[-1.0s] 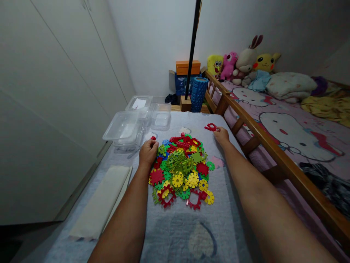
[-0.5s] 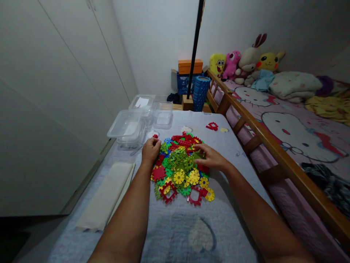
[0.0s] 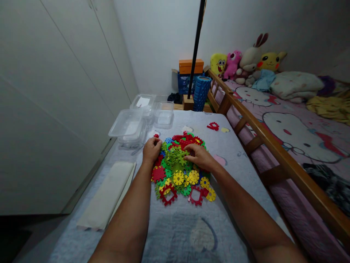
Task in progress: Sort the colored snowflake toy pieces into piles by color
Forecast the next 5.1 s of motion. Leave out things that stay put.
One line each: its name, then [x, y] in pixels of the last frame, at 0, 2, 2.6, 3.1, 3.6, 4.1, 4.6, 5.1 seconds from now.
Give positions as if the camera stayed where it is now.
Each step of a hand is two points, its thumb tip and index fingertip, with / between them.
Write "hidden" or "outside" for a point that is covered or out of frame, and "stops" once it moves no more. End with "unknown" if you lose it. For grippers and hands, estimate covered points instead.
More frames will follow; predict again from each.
olive green lattice piece: [183, 155] [190, 122] stops
red slotted piece: hidden hidden [202, 140] [216, 124] stops
olive green toothed piece: hidden hidden hidden [202, 145] [202, 145] [202, 145] [205, 146] [201, 126]
right hand: [185, 158]/[184, 153] [193, 129]/[190, 126] [198, 145]/[199, 139] [215, 128]/[218, 127] [215, 129]/[216, 126] [207, 149]/[208, 151] [208, 149]/[209, 149] [203, 127]/[204, 127]

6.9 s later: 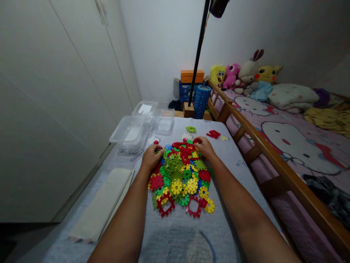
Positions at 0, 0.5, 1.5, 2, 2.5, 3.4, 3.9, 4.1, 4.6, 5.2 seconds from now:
red toothed piece: [197, 142] [223, 137] [216, 135] stops
green round snowflake: hidden hidden hidden hidden [202, 153] [203, 157] [225, 155] stops
left hand: [163, 150]/[163, 150] [163, 150]/[162, 150] [163, 150]/[162, 147] [163, 150]/[159, 144] [166, 146]/[161, 142] [161, 157]/[161, 152] [162, 161]/[161, 155] [163, 163]/[162, 157] stops
right hand: [195, 144]/[194, 142] [223, 140]/[222, 137] [207, 156]/[205, 150] [207, 158]/[204, 152] [209, 159]/[203, 152] [205, 160]/[203, 159] [228, 154]/[228, 152] [226, 155]/[227, 154] [226, 155]/[225, 153] [207, 168]/[207, 164]

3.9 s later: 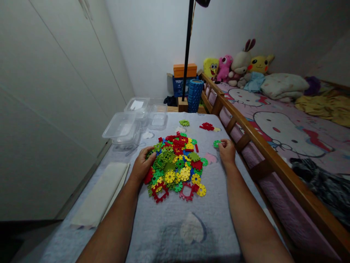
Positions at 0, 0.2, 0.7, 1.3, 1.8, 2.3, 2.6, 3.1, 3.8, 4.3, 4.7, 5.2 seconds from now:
olive green solid square gear: [194, 157] [194, 157] [194, 157] [194, 157] [194, 157] [191, 129] [185, 124] stops
narrow red piece: [197, 148] [197, 148] [197, 148] [197, 148] [197, 148] [197, 148] [197, 148] [197, 148] [196, 146] [205, 129] [205, 126] [207, 126]
right hand: [219, 143]/[220, 142] [217, 145]/[218, 144] [218, 145]/[217, 143] [199, 158]/[199, 154] [194, 161]/[195, 157] [192, 131]/[192, 130] [188, 127]/[188, 125] [186, 127]/[185, 123] [198, 149]/[199, 149] [206, 133]/[205, 133] [207, 129]/[206, 128] [206, 128]/[207, 126]

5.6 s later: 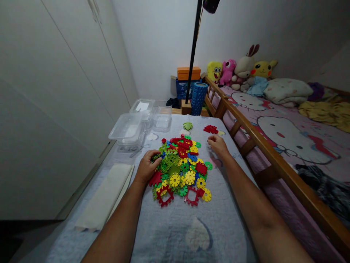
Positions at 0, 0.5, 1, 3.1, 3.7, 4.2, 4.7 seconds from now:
green round snowflake: [208, 166] [209, 165] [222, 148] stops
red solid square gear: [201, 169] [201, 169] [201, 169] [210, 128] stops
right hand: [209, 141]/[208, 140] [210, 167]/[206, 163] [220, 149]/[221, 147] [210, 128]/[213, 128] [210, 126]/[211, 126] [205, 143]/[205, 142] [200, 155]/[198, 154]

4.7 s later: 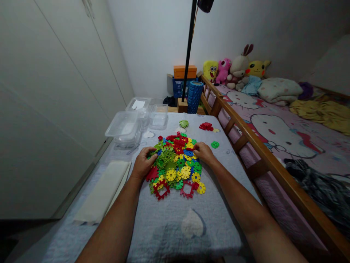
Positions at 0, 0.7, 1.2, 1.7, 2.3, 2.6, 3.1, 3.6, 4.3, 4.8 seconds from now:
red bar piece: [192, 149] [215, 130] stops
blue round snowflake: hidden hidden hidden hidden hidden hidden hidden [194, 152] [203, 150] [218, 158]
right hand: [195, 151]/[194, 150] [217, 135]/[217, 134] [215, 130]/[216, 129] unknown

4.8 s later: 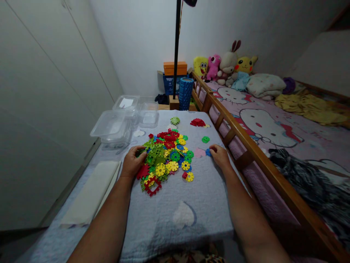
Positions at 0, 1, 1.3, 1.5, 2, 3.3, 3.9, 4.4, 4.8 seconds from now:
yellow round snowflake: hidden hidden hidden [181, 153] [181, 153] [211, 162] [214, 167] stops
left hand: [146, 152]/[146, 149] [146, 152]/[145, 149] [146, 152]/[145, 149] [147, 152]/[145, 148] [148, 164]/[145, 156] [148, 165]/[146, 160] stops
right hand: [211, 150]/[208, 150] [207, 144]/[208, 141] [209, 153]/[209, 150] [208, 151]/[207, 146] [192, 159]/[187, 153] [212, 160]/[211, 159] [217, 162]/[215, 161] [194, 157]/[190, 152] [192, 157]/[190, 153]

